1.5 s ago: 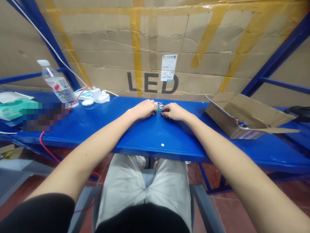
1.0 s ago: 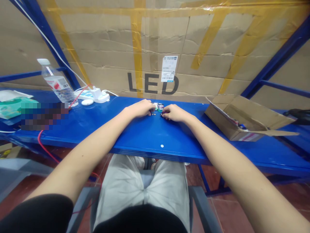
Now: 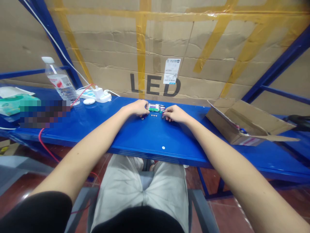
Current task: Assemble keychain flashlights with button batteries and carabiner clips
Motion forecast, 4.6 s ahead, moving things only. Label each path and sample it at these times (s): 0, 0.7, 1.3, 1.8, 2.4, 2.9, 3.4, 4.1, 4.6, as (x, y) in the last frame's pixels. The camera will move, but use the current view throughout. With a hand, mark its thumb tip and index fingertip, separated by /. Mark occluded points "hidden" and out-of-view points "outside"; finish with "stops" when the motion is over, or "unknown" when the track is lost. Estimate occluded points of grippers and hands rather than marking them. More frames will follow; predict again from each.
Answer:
left hand: (148, 113)/(147, 111) (160, 110)/(161, 109) (162, 111)/(163, 111) (161, 111)/(162, 112) (153, 107)/(153, 106) (159, 110)/(159, 111) (163, 114)/(163, 115) (149, 118)/(149, 116) (151, 110)/(151, 110)
right hand: (164, 114)/(164, 117) (161, 111)/(157, 110) (163, 109)/(159, 111) (163, 109)/(160, 109) (165, 118)/(164, 118) (165, 121)/(168, 121) (168, 113)/(168, 114) (162, 115)/(161, 116) (161, 111)/(159, 112)

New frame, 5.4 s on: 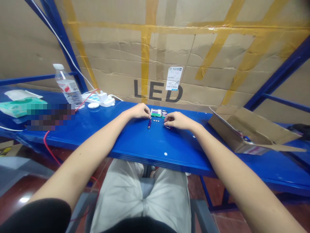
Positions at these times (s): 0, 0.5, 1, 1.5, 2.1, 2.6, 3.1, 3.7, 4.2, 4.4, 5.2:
green flashlight body: (156, 116) (156, 116) (156, 116) (159, 116) (161, 114) (162, 112) (162, 113) (159, 113) (156, 115) (155, 114) hidden
left hand: (149, 117)/(150, 118) (151, 118)/(151, 120) (153, 114)/(152, 116) (156, 115)/(156, 117) (158, 114)/(159, 114) (164, 113)/(164, 113) (164, 113)/(163, 114) (158, 112)/(160, 114) (153, 114)/(155, 117) (153, 111)/(156, 113) (154, 115)/(157, 118)
right hand: (165, 124)/(165, 124) (167, 128)/(164, 126) (169, 130)/(167, 127) (169, 117)/(169, 119) (169, 112)/(167, 111) (162, 115)/(166, 117) (167, 116)/(166, 117) (168, 116)/(166, 116) (168, 117)/(166, 118) (169, 117)/(166, 117) (167, 120)/(161, 119)

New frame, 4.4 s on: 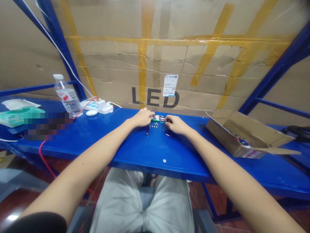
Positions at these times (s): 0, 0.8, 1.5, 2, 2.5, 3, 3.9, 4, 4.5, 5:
green flashlight body: (153, 120) hidden hidden hidden hidden (145, 119) (144, 129) stops
left hand: (152, 117)/(154, 119) (153, 121)/(156, 124) (152, 121)/(156, 124) (152, 122)/(155, 125) (152, 122)/(155, 126) (146, 118)/(146, 118) (144, 127)/(147, 128) (144, 127)/(148, 128) (145, 127)/(149, 127) (160, 121)/(161, 119)
right hand: (167, 123)/(164, 123) (166, 126)/(159, 124) (164, 126)/(157, 123) (163, 127)/(156, 125) (163, 127)/(155, 126) (166, 123)/(162, 120) (167, 125)/(163, 123) (167, 125)/(163, 122) (167, 125)/(163, 122) (165, 125)/(163, 119)

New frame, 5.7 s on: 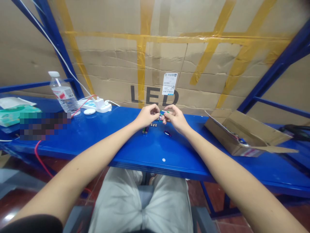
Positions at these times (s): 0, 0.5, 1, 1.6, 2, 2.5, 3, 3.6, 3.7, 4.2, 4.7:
green carabiner with end cap: (163, 113) (163, 114) (165, 118) (165, 124) (166, 125) (166, 126) (166, 126) (169, 129) stops
left hand: (158, 115)/(159, 114) (160, 114)/(160, 113) (160, 113)/(163, 113) (143, 118)/(146, 117) (143, 120)/(144, 121) (144, 122)/(146, 124) (145, 123)/(147, 124) (141, 118)/(142, 120) (141, 118)/(142, 120) (141, 118)/(143, 120) (146, 115)/(149, 116)
right hand: (163, 113)/(166, 110) (162, 112)/(165, 112) (161, 119)/(163, 119) (168, 123)/(168, 124) (168, 125)/(169, 127) (168, 125)/(168, 125) (168, 125)/(168, 125) (170, 127)/(167, 127) (171, 128)/(168, 129) (171, 129)/(169, 130) (171, 124)/(168, 125)

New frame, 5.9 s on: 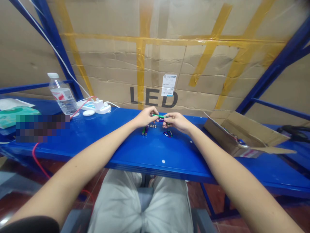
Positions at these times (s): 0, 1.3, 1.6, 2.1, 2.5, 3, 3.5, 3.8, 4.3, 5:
green flashlight body: (157, 116) (156, 118) (152, 119) (150, 117) (149, 115) hidden hidden hidden (147, 116) (138, 129)
left hand: (158, 117)/(158, 115) (156, 115)/(157, 119) (152, 119)/(154, 120) (150, 119)/(151, 122) (149, 116)/(152, 118) (148, 121)/(153, 123) (149, 123)/(155, 125) (149, 123)/(154, 126) (151, 118)/(151, 116) (139, 127)/(141, 127)

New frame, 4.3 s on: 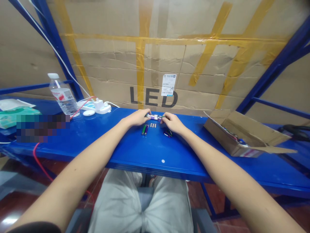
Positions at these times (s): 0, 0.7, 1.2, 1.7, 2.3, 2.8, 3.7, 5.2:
green flashlight body: (147, 116) (138, 129) (141, 129) stops
green carabiner with end cap: (163, 117) (165, 118) (165, 119) (165, 118) (162, 117) (161, 117) (169, 125) (169, 126)
left hand: (150, 117)/(151, 116) (139, 126)/(141, 127) (141, 127)/(143, 128) (142, 120)/(144, 120) (158, 117)/(158, 117) (159, 115)/(160, 116) (143, 118)/(144, 118) (143, 124)/(144, 125)
right hand: (163, 118)/(162, 121) (164, 119)/(165, 123) (164, 120)/(165, 123) (164, 120)/(164, 124) (159, 117)/(163, 115) (160, 114)/(163, 115) (171, 123)/(171, 123) (171, 125)/(171, 125)

